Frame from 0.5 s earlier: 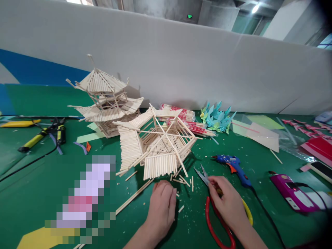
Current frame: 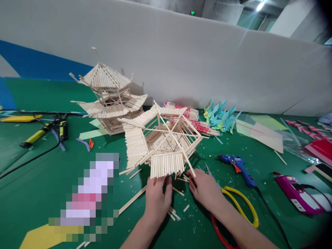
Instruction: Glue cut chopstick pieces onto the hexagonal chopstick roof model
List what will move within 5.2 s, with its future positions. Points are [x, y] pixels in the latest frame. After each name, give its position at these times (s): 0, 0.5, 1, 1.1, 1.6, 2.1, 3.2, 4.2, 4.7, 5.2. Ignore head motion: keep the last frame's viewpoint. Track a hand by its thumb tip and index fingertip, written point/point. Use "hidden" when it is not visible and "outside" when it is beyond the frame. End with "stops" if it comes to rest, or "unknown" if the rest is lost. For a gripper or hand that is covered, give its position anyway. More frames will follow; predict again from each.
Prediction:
short cut chopstick piece: hidden hidden [192, 177] [191, 177] [186, 187] [184, 191] [181, 192] [184, 198] [198, 197] [193, 179]
left hand: [168, 181]/[171, 176] [171, 182]/[174, 179] [173, 183]/[174, 193] [174, 183]/[173, 199] [185, 191]/[187, 197] [185, 190]/[184, 196] [182, 188]/[182, 194] [186, 196]/[186, 200] [196, 192]/[197, 200] [190, 184]/[193, 187]
right hand: [194, 179]/[188, 178] [194, 180]/[192, 182] [195, 183]/[191, 183] [193, 182]/[193, 185] [189, 186]/[184, 191] [218, 173]/[219, 185] [242, 175]/[245, 171] [235, 173]/[234, 172] [216, 200]/[216, 213] [197, 189]/[204, 205]

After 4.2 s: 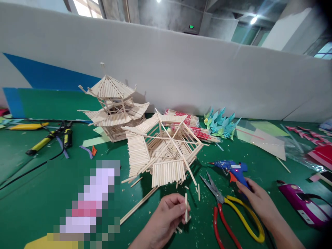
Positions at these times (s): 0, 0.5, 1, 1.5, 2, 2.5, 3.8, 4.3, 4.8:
short cut chopstick piece: [186, 207] [200, 206] [195, 187] [186, 170] [185, 169] [183, 171] [184, 172] [189, 175] [162, 207]
left hand: [188, 206]/[188, 210] [198, 201]/[200, 210] [191, 193]/[195, 196] [185, 183]/[187, 182] [180, 180]/[183, 195] [180, 179]/[183, 193] [184, 179]/[191, 183] [191, 184]/[197, 188] [162, 219]/[163, 224]
right hand: [237, 181]/[236, 180] [218, 210]/[219, 224] [199, 198]/[207, 215] [191, 181]/[197, 192] [189, 179]/[197, 190] [188, 180]/[197, 191] [195, 187]/[207, 189] [219, 190]/[218, 190] [202, 199]/[198, 200]

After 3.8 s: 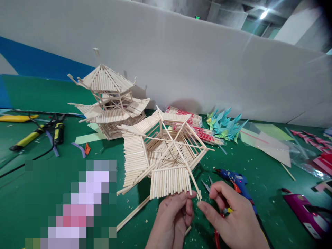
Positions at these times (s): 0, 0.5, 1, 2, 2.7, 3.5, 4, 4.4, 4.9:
short cut chopstick piece: [189, 184] [193, 188] [161, 222] [167, 213] [165, 207] [165, 207] hidden hidden hidden
short cut chopstick piece: hidden hidden hidden hidden [201, 239] [214, 204] [196, 183] [190, 175] [189, 176]
left hand: [188, 193]/[195, 197] [195, 197]/[202, 202] [160, 235]/[161, 240] [164, 223]/[162, 235] outside [203, 224]/[202, 230] [190, 192]/[188, 193] [188, 190]/[189, 192] [189, 189]/[189, 192]
right hand: [200, 202]/[213, 204] [225, 204]/[223, 202] [205, 210]/[200, 211] [189, 241]/[183, 243] [201, 245]/outside [213, 211]/[209, 218] [200, 191]/[197, 190] [194, 189]/[191, 189] [194, 185]/[188, 170]

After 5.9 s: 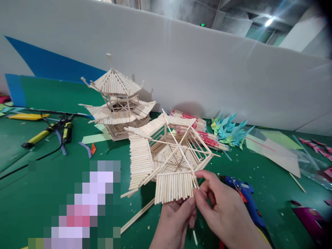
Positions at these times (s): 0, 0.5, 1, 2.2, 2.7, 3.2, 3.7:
blue hot glue gun: [243, 190] [243, 190] [243, 190] [243, 190] [243, 190] [247, 193] [258, 190]
short cut chopstick piece: [195, 183] [196, 188] [195, 187] [194, 188] [196, 190] [200, 218] [197, 222]
left hand: [196, 197]/[198, 196] [193, 196]/[194, 200] [189, 192]/[193, 203] [193, 196]/[196, 198] [202, 198]/[199, 215] [205, 232]/[202, 242] [198, 232]/[196, 243]
right hand: [199, 190]/[195, 176] [202, 197]/[195, 187] [199, 197]/[198, 196] [206, 192]/[206, 190] [219, 198]/[217, 196] [256, 210]/[259, 201] [257, 202]/[258, 200]

